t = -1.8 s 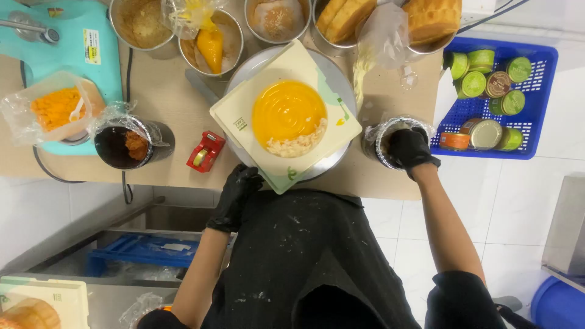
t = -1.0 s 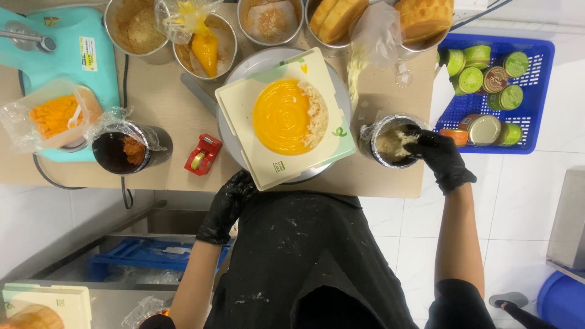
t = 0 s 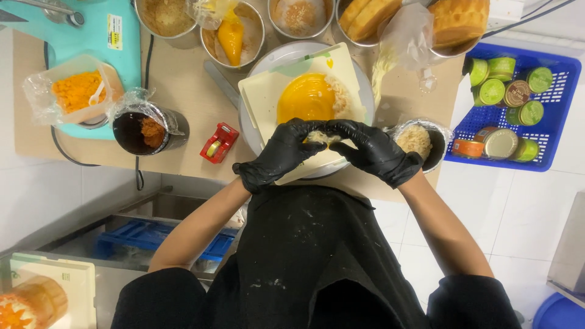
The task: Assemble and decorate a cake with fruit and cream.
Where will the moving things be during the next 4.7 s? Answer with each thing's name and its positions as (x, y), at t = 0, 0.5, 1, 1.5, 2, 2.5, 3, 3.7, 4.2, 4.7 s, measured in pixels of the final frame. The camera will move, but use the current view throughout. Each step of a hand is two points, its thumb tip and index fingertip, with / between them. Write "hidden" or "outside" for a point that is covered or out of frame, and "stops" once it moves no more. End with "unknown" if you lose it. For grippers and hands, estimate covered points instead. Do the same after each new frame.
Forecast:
left hand: (323, 148)/(324, 121) (319, 149)/(319, 124) (317, 144)/(322, 125) (311, 149)/(311, 129) (318, 152)/(316, 121) (306, 136)/(296, 92) (293, 134)/(284, 101) (261, 158)/(261, 148) (282, 168)/(279, 165) (290, 179)/(298, 176)
right hand: (331, 146)/(328, 126) (331, 141)/(330, 130) (344, 149)/(333, 135) (350, 156)/(330, 141) (360, 155)/(347, 130) (327, 158)/(315, 141) (318, 157)/(307, 136) (410, 158)/(401, 152) (407, 149)/(413, 142) (410, 150)/(415, 140)

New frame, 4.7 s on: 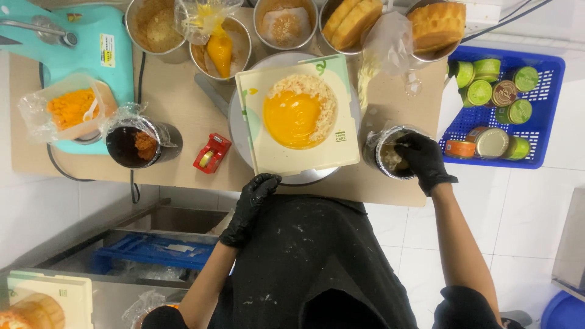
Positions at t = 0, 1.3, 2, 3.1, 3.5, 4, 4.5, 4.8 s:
clump of pale shredded topping: (399, 146) (319, 153) (300, 133) (291, 141) (287, 143) (288, 142) (278, 140) (276, 139)
left hand: (274, 185)/(282, 182) (309, 141)/(322, 121) (298, 139)/(296, 123) (290, 147)/(295, 119) (294, 152)/(292, 122) (294, 150)/(288, 115) (279, 143)/(283, 128) (281, 145)/(282, 112)
right hand: (393, 152)/(397, 142) (317, 165)/(308, 126) (310, 139)/(309, 124) (310, 143)/(310, 125) (297, 138)/(302, 123) (298, 139)/(299, 125) (276, 162)/(276, 155) (285, 159)/(278, 162)

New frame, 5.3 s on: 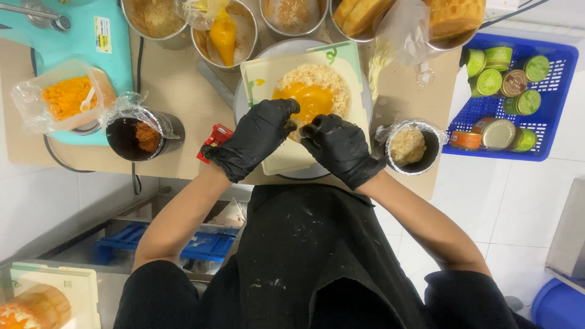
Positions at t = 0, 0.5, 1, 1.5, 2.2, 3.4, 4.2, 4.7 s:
clump of pale shredded topping: hidden hidden hidden hidden hidden hidden (429, 147) (307, 125)
left hand: (288, 126)/(296, 109) (299, 128)/(290, 99) (289, 121)/(286, 90) (295, 114)/(288, 81) (268, 148)/(264, 119) (293, 123)/(280, 108) (288, 130)/(276, 112) (293, 135)/(297, 110)
right hand: (306, 137)/(307, 129) (297, 131)/(302, 126) (303, 123)/(308, 114) (291, 126)/(296, 118) (283, 114)/(287, 101) (397, 154)/(402, 149) (426, 151)/(425, 143) (313, 127)/(310, 114)

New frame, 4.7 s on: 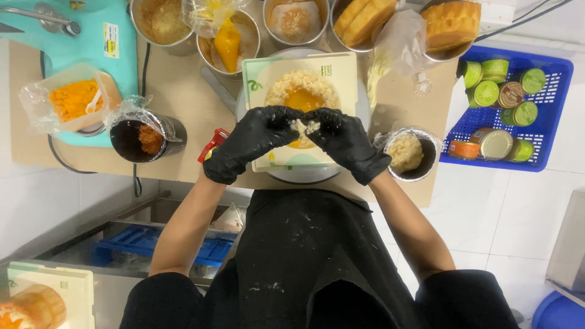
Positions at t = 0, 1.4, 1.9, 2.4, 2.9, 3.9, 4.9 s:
clump of pale shredded topping: (304, 128) (299, 139) (291, 139) (291, 139) hidden hidden hidden
left hand: (291, 138)/(294, 114) (300, 144)/(287, 105) (281, 127)/(280, 112) (290, 137)/(279, 104) (287, 125)/(280, 99) (276, 113)/(274, 103) (286, 87)/(268, 69)
right hand: (311, 131)/(308, 118) (307, 149)/(302, 129) (300, 154)/(301, 129) (300, 143)/(299, 126) (301, 137)/(299, 120) (285, 127)/(285, 108) (331, 114)/(331, 100)

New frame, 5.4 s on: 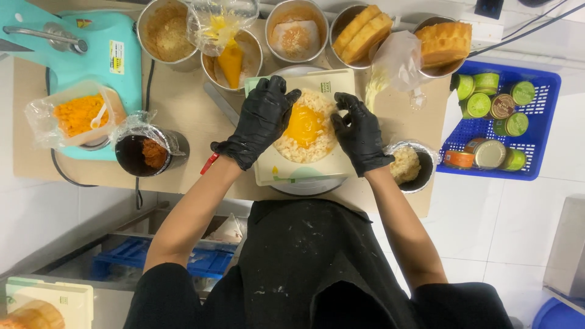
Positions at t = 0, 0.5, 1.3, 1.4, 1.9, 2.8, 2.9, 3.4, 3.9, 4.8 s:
left hand: (294, 103)/(295, 85) (323, 132)/(321, 120) (326, 143)/(323, 124) (328, 154)/(326, 132) (298, 133)/(297, 123) (336, 135)/(331, 123) (340, 133)/(335, 130) (329, 144)/(328, 133) (289, 132)/(286, 117) (263, 110)/(259, 97)
right hand: (335, 116)/(336, 95) (330, 139)/(340, 95) (404, 174)/(398, 162) (391, 178)/(395, 160) (412, 174)/(415, 168) (343, 135)/(344, 118) (346, 132)/(349, 120) (338, 129)/(342, 110) (336, 113)/(340, 108) (388, 167)/(393, 164)

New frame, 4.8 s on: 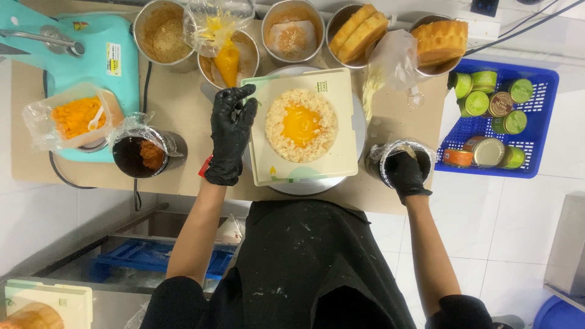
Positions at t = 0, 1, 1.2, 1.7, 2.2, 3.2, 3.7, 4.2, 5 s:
left hand: (257, 102)/(253, 88) (270, 111)/(258, 96) (288, 106)/(274, 87) (291, 102)/(281, 80) (279, 115)/(269, 91) (239, 303)/(233, 294) (213, 308)/(215, 316) (189, 325)/(188, 306) (202, 322)/(195, 324)
right hand: (385, 162)/(389, 160) (292, 108)/(286, 101) (298, 111)/(292, 100) (293, 102)/(293, 82) (334, 110)/(339, 87) (278, 229)/(263, 222) (316, 241)/(306, 228) (330, 154)/(342, 148) (317, 260)/(293, 241)

